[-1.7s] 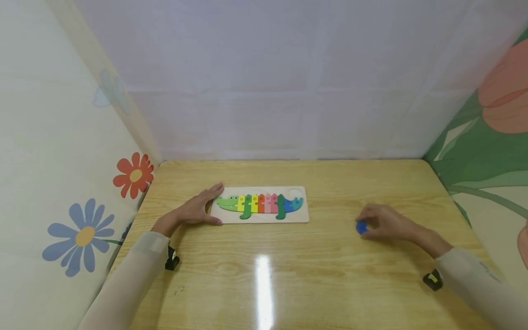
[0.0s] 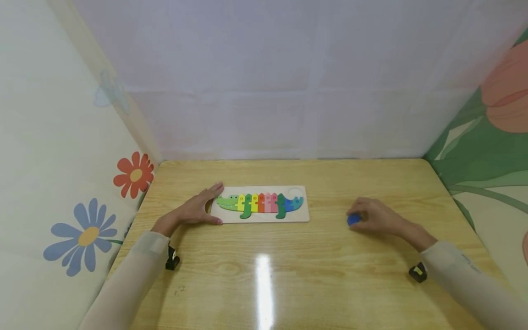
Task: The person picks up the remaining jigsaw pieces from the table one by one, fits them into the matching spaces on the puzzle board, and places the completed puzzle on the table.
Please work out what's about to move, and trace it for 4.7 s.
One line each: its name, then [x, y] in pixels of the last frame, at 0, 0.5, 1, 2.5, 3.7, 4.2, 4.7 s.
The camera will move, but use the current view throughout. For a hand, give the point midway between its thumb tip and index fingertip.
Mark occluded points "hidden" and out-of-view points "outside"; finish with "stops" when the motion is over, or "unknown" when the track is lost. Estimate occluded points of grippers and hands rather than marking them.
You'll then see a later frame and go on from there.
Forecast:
dark blue crocodile tail puzzle piece: [354, 219] [354, 217] [354, 219] [354, 219] [346, 210] [341, 205] [335, 200]
right hand: [340, 222] [338, 218] [342, 218] [344, 223] [335, 213] [330, 209] [324, 202]

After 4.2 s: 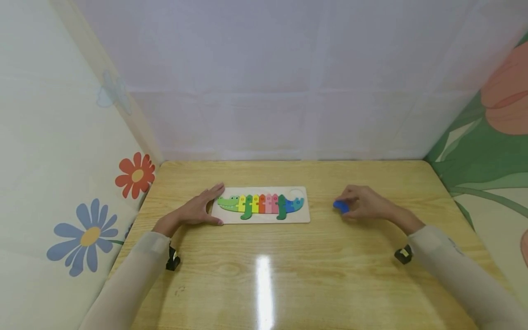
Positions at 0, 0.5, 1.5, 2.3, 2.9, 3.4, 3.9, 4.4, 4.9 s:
dark blue crocodile tail puzzle piece: [342, 206] [335, 201] [324, 193] [313, 190] [305, 189] [300, 190] stops
right hand: [330, 210] [325, 203] [313, 196] [302, 194] [294, 194] [289, 193] stops

